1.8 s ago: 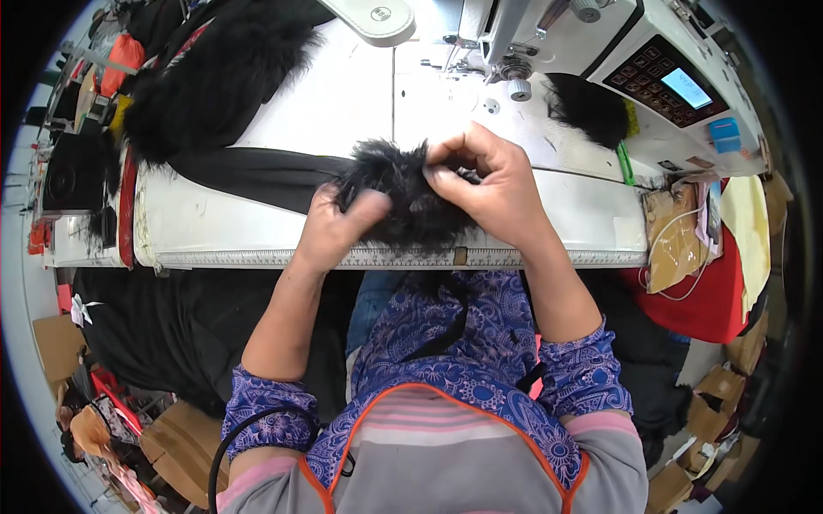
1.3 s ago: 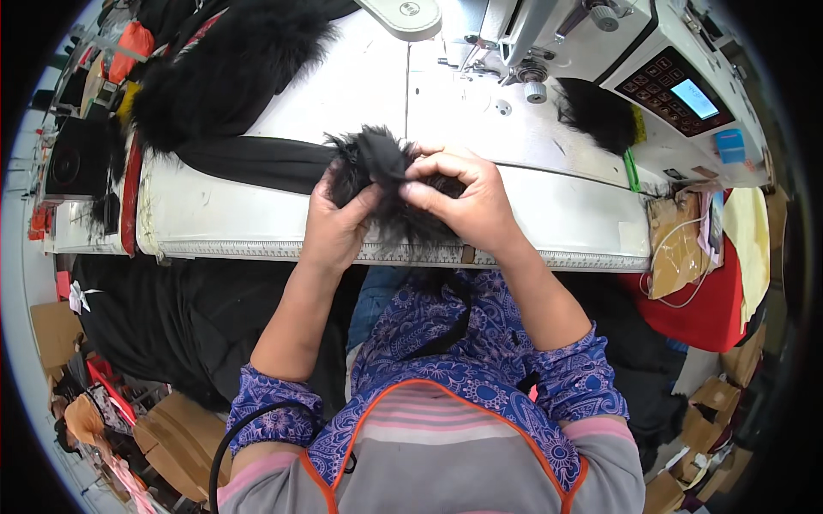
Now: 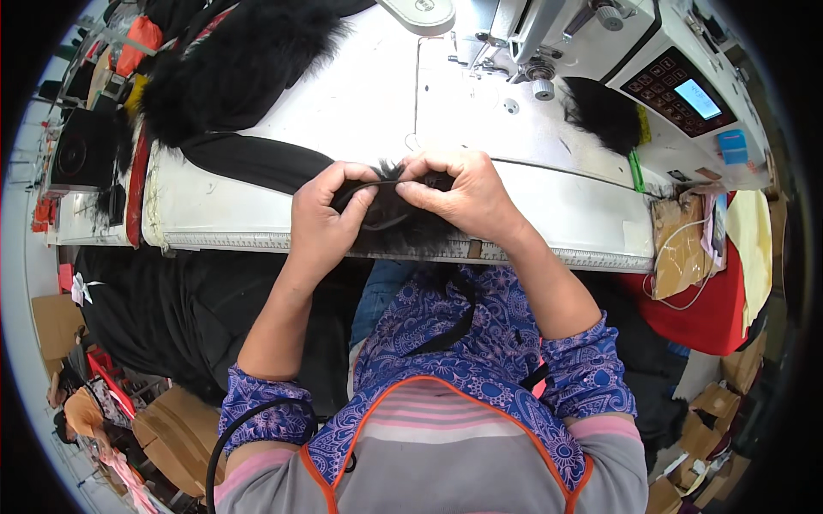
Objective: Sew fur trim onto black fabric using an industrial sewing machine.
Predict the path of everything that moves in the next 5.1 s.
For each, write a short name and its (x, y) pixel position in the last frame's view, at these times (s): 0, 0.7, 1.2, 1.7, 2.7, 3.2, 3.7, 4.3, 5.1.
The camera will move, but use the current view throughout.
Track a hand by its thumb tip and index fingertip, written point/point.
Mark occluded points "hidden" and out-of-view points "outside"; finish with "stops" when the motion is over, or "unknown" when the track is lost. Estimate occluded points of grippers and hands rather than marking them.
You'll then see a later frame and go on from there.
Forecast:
black fabric sleeve with fur trim: (386, 206) (307, 185) (329, 188) (242, 102) (424, 98) (424, 106) (430, 115) (435, 126) (461, 119)
left hand: (372, 192)/(371, 177) (283, 181)/(280, 162) (282, 197)/(288, 155) unknown
right hand: (406, 196)/(404, 183) (370, 189)/(367, 187) (385, 195)/(370, 184) (309, 156)/(294, 140) (434, 165)/(431, 153) (445, 158)/(443, 122) (456, 154)/(453, 135) (469, 146)/(463, 133) (485, 124)/(485, 110)

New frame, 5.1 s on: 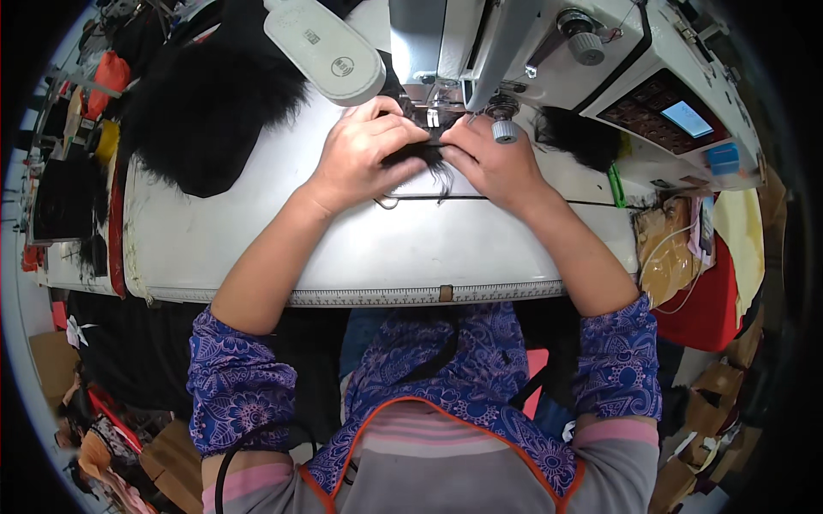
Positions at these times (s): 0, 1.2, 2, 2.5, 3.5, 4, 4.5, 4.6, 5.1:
left hand: (415, 156)/(420, 136) (397, 159)/(400, 145) (414, 170)/(420, 157) (408, 164)/(414, 150) (415, 155)/(414, 144) (412, 152)/(420, 140) (412, 139)/(418, 127) stops
right hand: (451, 153)/(450, 140) (456, 161)/(456, 148) (450, 170)/(447, 161) (458, 169)/(458, 160) (463, 157)/(449, 146) (463, 158)/(448, 148) (461, 149)/(445, 138) stops

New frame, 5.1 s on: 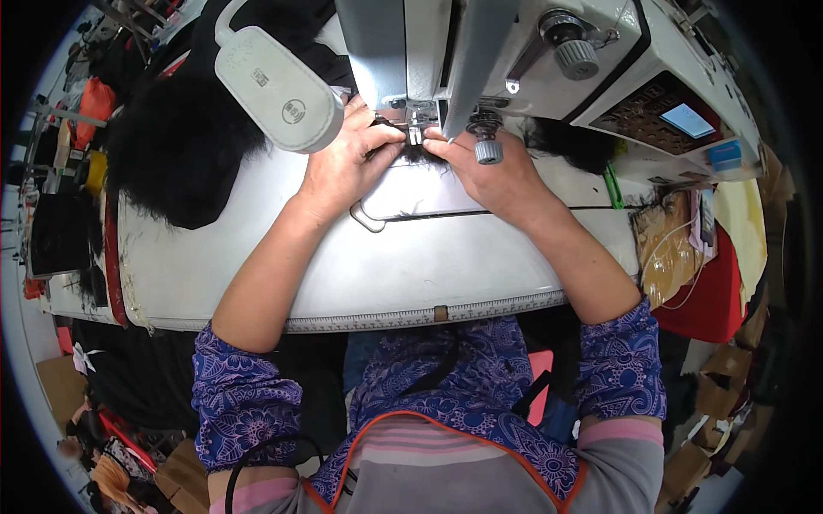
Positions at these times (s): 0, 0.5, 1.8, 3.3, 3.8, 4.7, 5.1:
left hand: (395, 149)/(401, 137) (378, 144)/(381, 129) (386, 166)/(393, 154) (390, 148)/(397, 137) (375, 149)/(393, 141) (373, 151)/(394, 144) (369, 145)/(383, 135)
right hand: (450, 156)/(433, 147) (447, 157)/(445, 143) (454, 171)/(437, 168) (441, 162)/(432, 158) (444, 158)/(439, 157) (457, 150)/(455, 155) (456, 141)/(461, 148)

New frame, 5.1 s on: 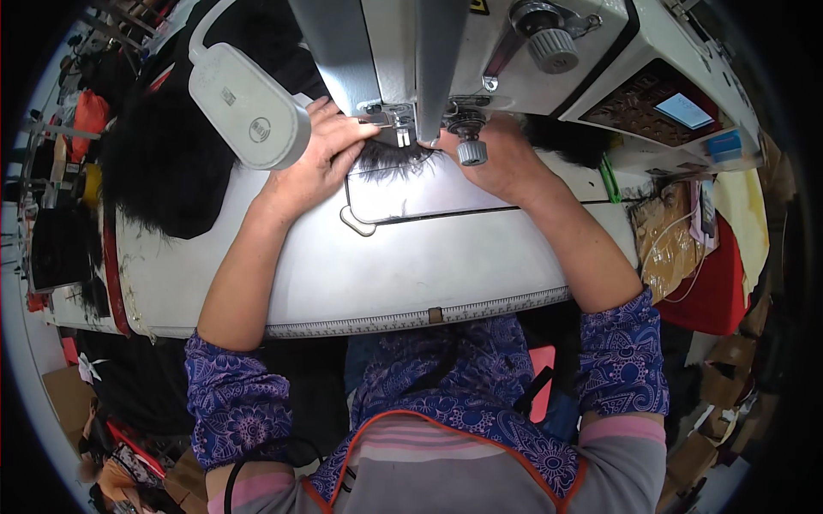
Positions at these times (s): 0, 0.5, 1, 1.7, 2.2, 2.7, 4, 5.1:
black fabric sleeve with fur trim: (390, 152) (403, 164) (388, 162) (402, 175) (396, 177) (392, 174) (404, 172) (416, 170)
left hand: (359, 148)/(372, 137) (383, 182)/(383, 169) (345, 143)/(353, 131) (388, 180)/(390, 164) (385, 167)/(390, 154) (384, 166)/(389, 149) (379, 192)/(394, 178) (394, 190)/(402, 175)
right hand: (446, 140)/(452, 147) (435, 172)/(429, 161) (429, 176)/(426, 165) (428, 178)/(422, 168) (422, 179)/(425, 179) (422, 175)/(418, 173) (440, 185)/(421, 176) (440, 172)/(430, 166)

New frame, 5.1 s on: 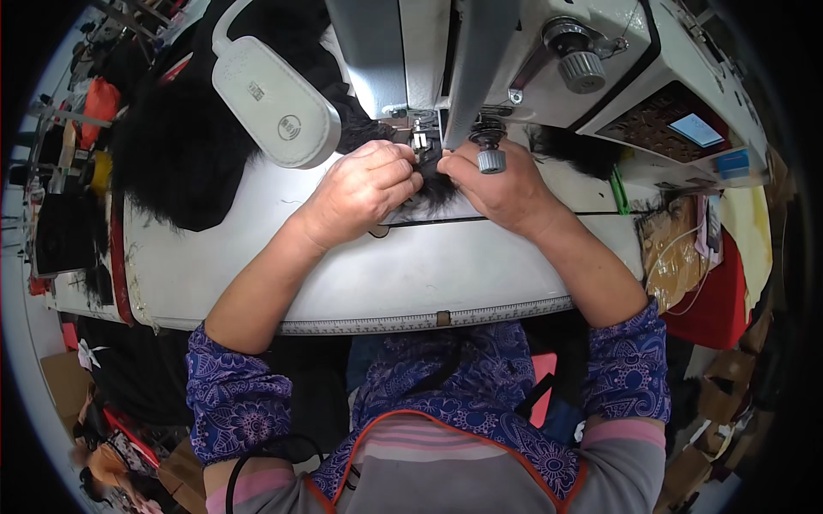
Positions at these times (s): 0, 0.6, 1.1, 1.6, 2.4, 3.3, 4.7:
black fabric sleeve with fur trim: (430, 173) (425, 172) (421, 161) (417, 159) (426, 166) (412, 164) (414, 156)
left hand: (406, 192)/(416, 178) (404, 188)/(410, 179) (393, 168)/(405, 158) (390, 162)/(404, 154) (407, 185)/(414, 170) (393, 175)/(404, 161) (385, 172)/(400, 157)
right hand: (453, 176)/(443, 170) (461, 184)/(447, 178) (446, 168)/(434, 156) (452, 162)/(434, 154) (446, 170)/(446, 163) (457, 177)/(435, 171) (451, 170)/(441, 161)

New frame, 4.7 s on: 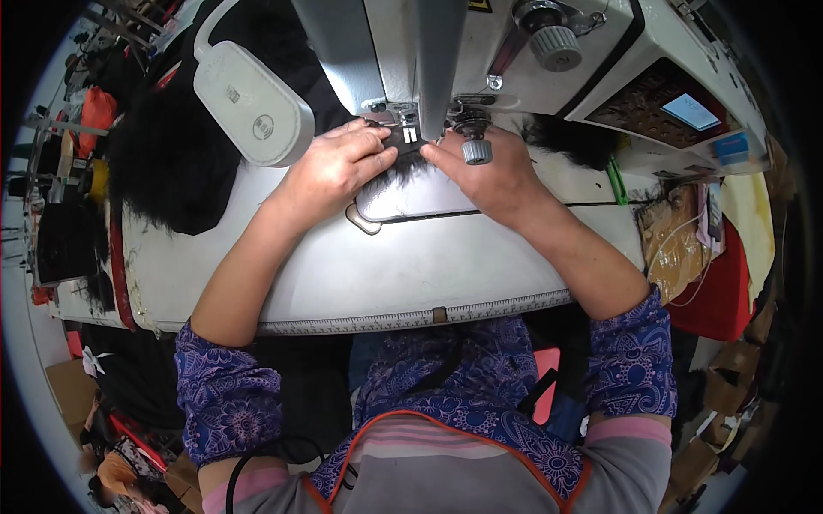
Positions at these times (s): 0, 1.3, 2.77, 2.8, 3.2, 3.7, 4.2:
left hand: (377, 170)/(390, 154) (387, 168)/(400, 153) (385, 170)/(395, 156) (385, 168)/(395, 154) (389, 166)/(396, 154) (387, 157)/(393, 143) (388, 155)/(394, 145)
right hand: (443, 165)/(432, 157) (456, 151)/(453, 156) (445, 174)/(445, 170) (445, 174)/(445, 170) (445, 173)/(449, 166) (438, 152)/(440, 141) (443, 142)/(444, 135)

